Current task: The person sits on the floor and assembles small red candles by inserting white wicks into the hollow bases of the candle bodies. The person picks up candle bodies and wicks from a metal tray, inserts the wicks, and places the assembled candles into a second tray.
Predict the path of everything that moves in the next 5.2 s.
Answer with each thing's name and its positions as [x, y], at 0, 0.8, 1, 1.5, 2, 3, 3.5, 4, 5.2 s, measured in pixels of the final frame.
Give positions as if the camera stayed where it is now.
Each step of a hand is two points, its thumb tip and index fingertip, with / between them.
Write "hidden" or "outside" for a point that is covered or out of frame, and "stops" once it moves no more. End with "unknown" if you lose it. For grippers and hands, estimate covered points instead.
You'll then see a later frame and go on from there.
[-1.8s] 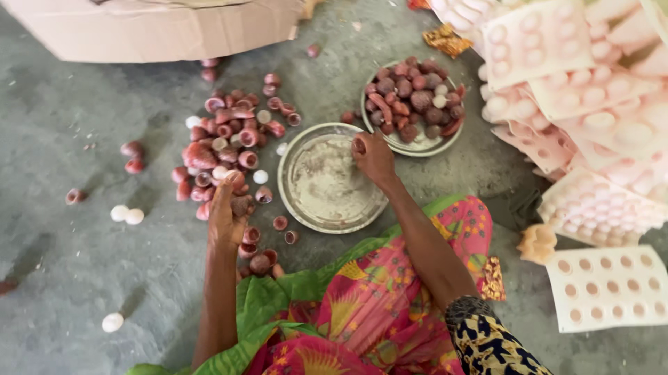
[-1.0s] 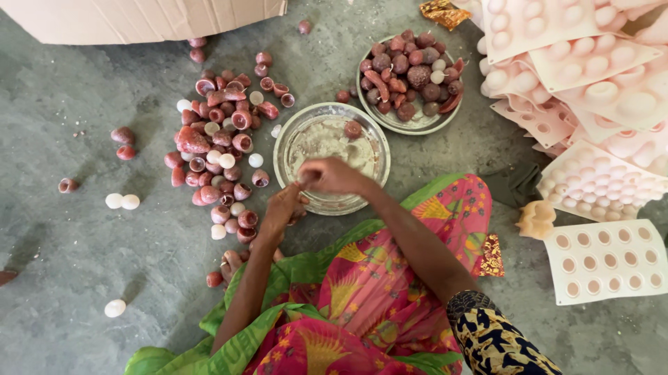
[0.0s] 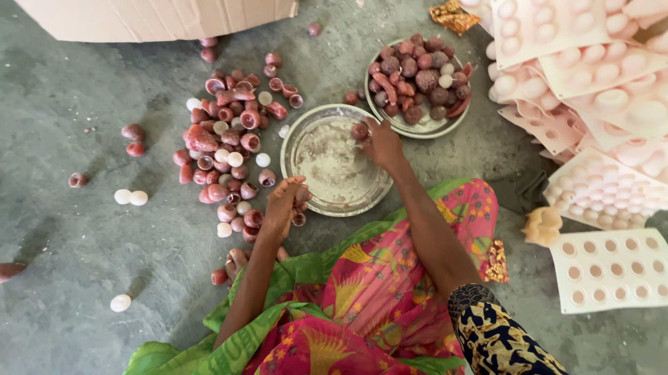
round red candle: [359, 131] [325, 136] stops
small round red candle: [363, 136] [347, 124] [341, 136] stops
dark maroon round candle: [302, 195] [303, 193] [304, 188] [330, 159] [357, 129] [340, 155] stops
small red candle: [351, 99] [351, 99] [351, 99] [351, 99] [351, 99] hidden hidden [358, 116] [360, 137]
left hand: [296, 183]/[303, 180] [297, 184]/[302, 179] [294, 182]/[298, 175] [288, 177]/[293, 169] [291, 181]/[297, 175] [272, 178]/[278, 171] [263, 176]/[268, 169] [260, 173]/[266, 166] [257, 169]/[264, 163]
right hand: [364, 146]/[366, 121] [351, 127]/[349, 116] [327, 146]/[324, 139] [343, 151]/[342, 133] [368, 135]/[362, 116] [357, 109]/[362, 89] [356, 114]/[360, 103] [363, 120]/[362, 115] [355, 136]/[358, 124]

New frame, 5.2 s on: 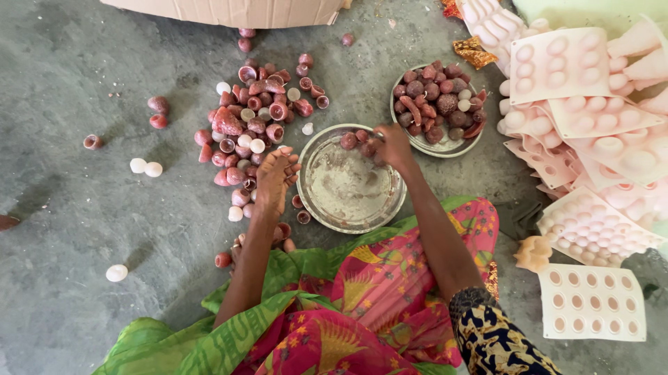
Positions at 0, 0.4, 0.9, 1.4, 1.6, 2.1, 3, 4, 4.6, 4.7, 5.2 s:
small red candle: [376, 144] [383, 157] [380, 145] [385, 157] stops
hollow red candle shell: [297, 201] [297, 201] [297, 201] [297, 201] hidden hidden [352, 167] hidden hidden hidden hidden
hollow dark red candle shell: [304, 217] [304, 217] [304, 217] [304, 217] [304, 216] [304, 216] [352, 176] hidden hidden hidden hidden
pinkish red candle shell: hidden hidden hidden hidden hidden hidden hidden [300, 201] [294, 193] [296, 194] [312, 185]
left hand: [282, 156]/[289, 152] [283, 153]/[289, 148] [279, 157]/[285, 154] [271, 205]/[256, 191] [276, 212]/[264, 189] [288, 225]/[277, 198] [295, 209]/[289, 196] [311, 204]/[301, 190] [287, 172]/[294, 170] [287, 173]/[294, 171] [304, 177]/[315, 184]
right hand: [372, 142]/[375, 132] [393, 146]/[396, 132] [384, 149]/[382, 132] [335, 177]/[328, 166] [310, 228]/[293, 208] [304, 224]/[298, 211] [345, 170]/[346, 159] [351, 149]/[347, 142] [383, 143]/[381, 127] [376, 146]/[373, 129] [323, 186]/[317, 162]

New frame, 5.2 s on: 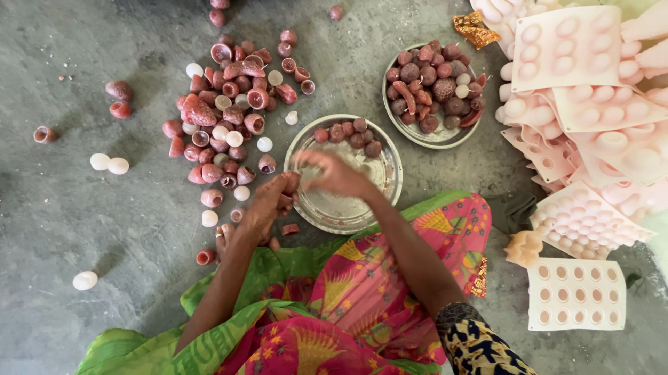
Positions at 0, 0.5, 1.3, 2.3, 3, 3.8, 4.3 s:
pinkish red candle shell: [291, 181] [347, 132] [311, 147] stops
left hand: [282, 175]/[295, 180] [282, 176]/[290, 180] [282, 176]/[283, 169] [284, 176]/[292, 173] [285, 176]/[290, 171] [210, 168]/[203, 161] [220, 185]/[205, 166]
right hand: [303, 186]/[297, 158] [341, 140]/[345, 115] [312, 156]/[311, 135] [334, 156]/[326, 136] [334, 154]/[334, 126] [334, 155]/[323, 130] [330, 159]/[324, 140]

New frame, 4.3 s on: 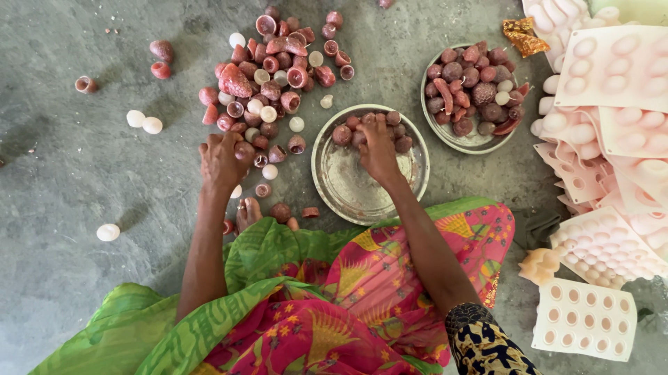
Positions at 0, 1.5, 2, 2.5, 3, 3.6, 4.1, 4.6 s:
left hand: [250, 156]/[238, 136] [328, 163]/[329, 157] [333, 158]/[335, 149] [329, 164]/[334, 161] [321, 156]/[327, 153] [281, 128]/[288, 124] [306, 158]/[304, 132] [301, 158]/[305, 142]
right hand: [362, 146]/[359, 126] [386, 146]/[388, 125] [337, 172]/[339, 154] [423, 150]/[424, 139] [421, 154]/[419, 147] [412, 149]/[415, 145] [312, 213]/[312, 202] [334, 180]/[338, 175]

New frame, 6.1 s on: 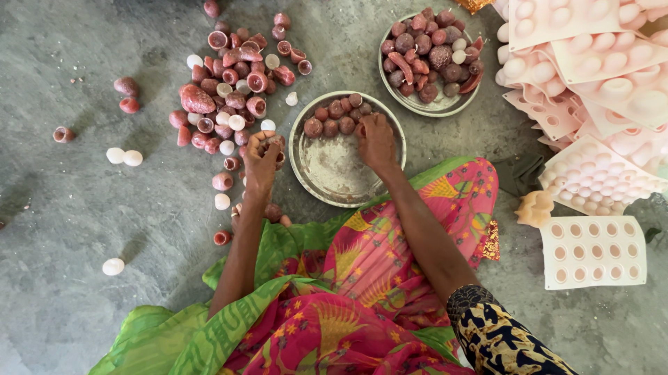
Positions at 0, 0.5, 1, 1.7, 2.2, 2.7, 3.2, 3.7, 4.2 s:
mauve candle shell with wick: [266, 148] [319, 165] [384, 116] [391, 119] [396, 118] hidden hidden hidden hidden
left hand: [277, 143]/[274, 136] [311, 163]/[307, 154] [306, 163]/[309, 157] [307, 165]/[309, 158] [306, 158]/[307, 148] [306, 159]/[311, 154] [297, 153]/[302, 147] [249, 139]/[253, 133] [240, 182]/[212, 162]
right hand: [361, 135]/[361, 121] [319, 179]/[315, 151] [375, 130]/[383, 111] [388, 128]/[388, 110] [315, 188]/[309, 160] [384, 106]/[376, 96] [387, 110]/[378, 91] [386, 110]/[382, 86] [347, 121]/[342, 112]

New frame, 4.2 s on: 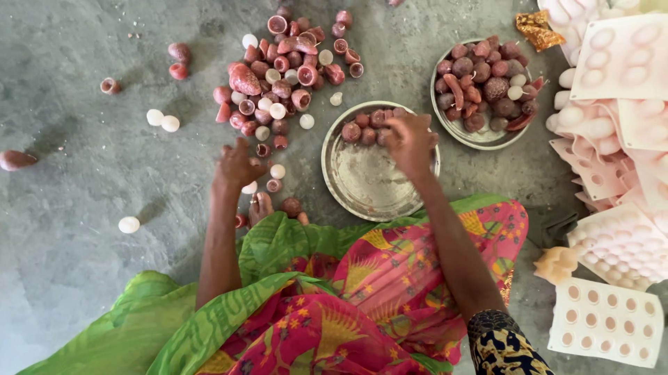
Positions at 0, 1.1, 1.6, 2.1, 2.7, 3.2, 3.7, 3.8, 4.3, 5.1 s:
large maroon ball candle: [291, 207] [373, 116] [366, 114] [379, 117] stops
pink dome candle shell: hidden [264, 147] [267, 144] [325, 157] [404, 124] [390, 122] [398, 122] [397, 121] [393, 119] hidden
small white candle: [278, 171] [278, 171] [278, 171] [278, 171] [278, 171] [278, 171] [278, 171] [278, 171] [307, 174] [378, 136]
left hand: [267, 168]/[245, 141] [270, 154]/[253, 145] [272, 151]/[256, 149] [321, 142]/[317, 153] [324, 158]/[322, 147] [312, 149]/[311, 137] [262, 157]/[248, 145] [282, 175]/[265, 153] [314, 174]/[309, 164] [330, 167]/[337, 173]
right hand: [389, 132]/[387, 122] [366, 125]/[373, 103] [358, 128]/[365, 111] [322, 173]/[330, 150] [401, 130]/[406, 109] [393, 132]/[392, 110] [401, 125]/[401, 110] [390, 132]/[387, 119] [358, 156]/[352, 146] [374, 143]/[375, 131]

